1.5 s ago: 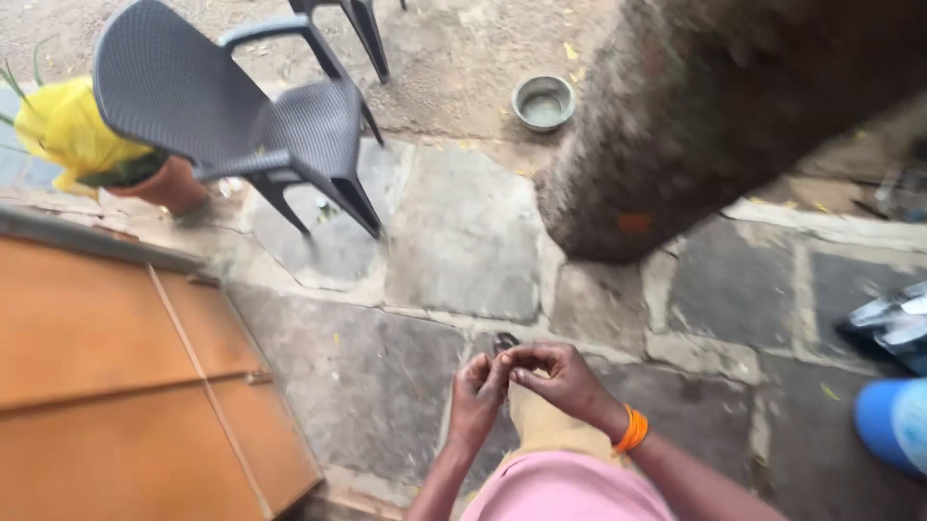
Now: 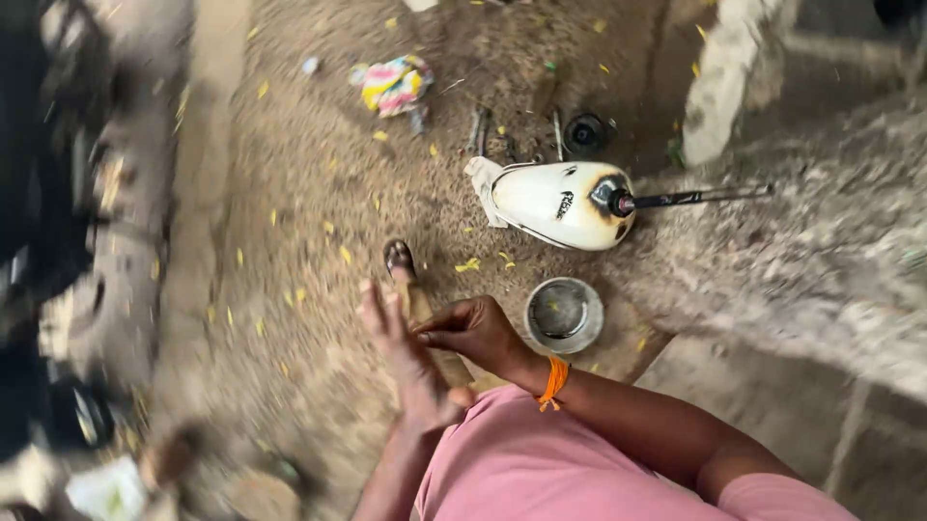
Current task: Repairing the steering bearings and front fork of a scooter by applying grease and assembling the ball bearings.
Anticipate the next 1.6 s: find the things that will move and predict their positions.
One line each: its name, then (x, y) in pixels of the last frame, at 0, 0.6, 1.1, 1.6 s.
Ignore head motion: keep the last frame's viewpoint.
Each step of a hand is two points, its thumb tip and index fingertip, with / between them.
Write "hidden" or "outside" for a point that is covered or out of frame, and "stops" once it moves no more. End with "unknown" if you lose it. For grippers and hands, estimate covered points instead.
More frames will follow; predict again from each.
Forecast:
small metal bearing part: (416, 334) (534, 200) (605, 190) (483, 182)
left hand: (462, 393)/(386, 297) (492, 132)/(498, 85) (528, 205)/(526, 193) (485, 172)/(480, 157)
right hand: (425, 343)/(419, 335) (535, 207)/(539, 202) (605, 192)/(611, 193) (495, 189)/(497, 190)

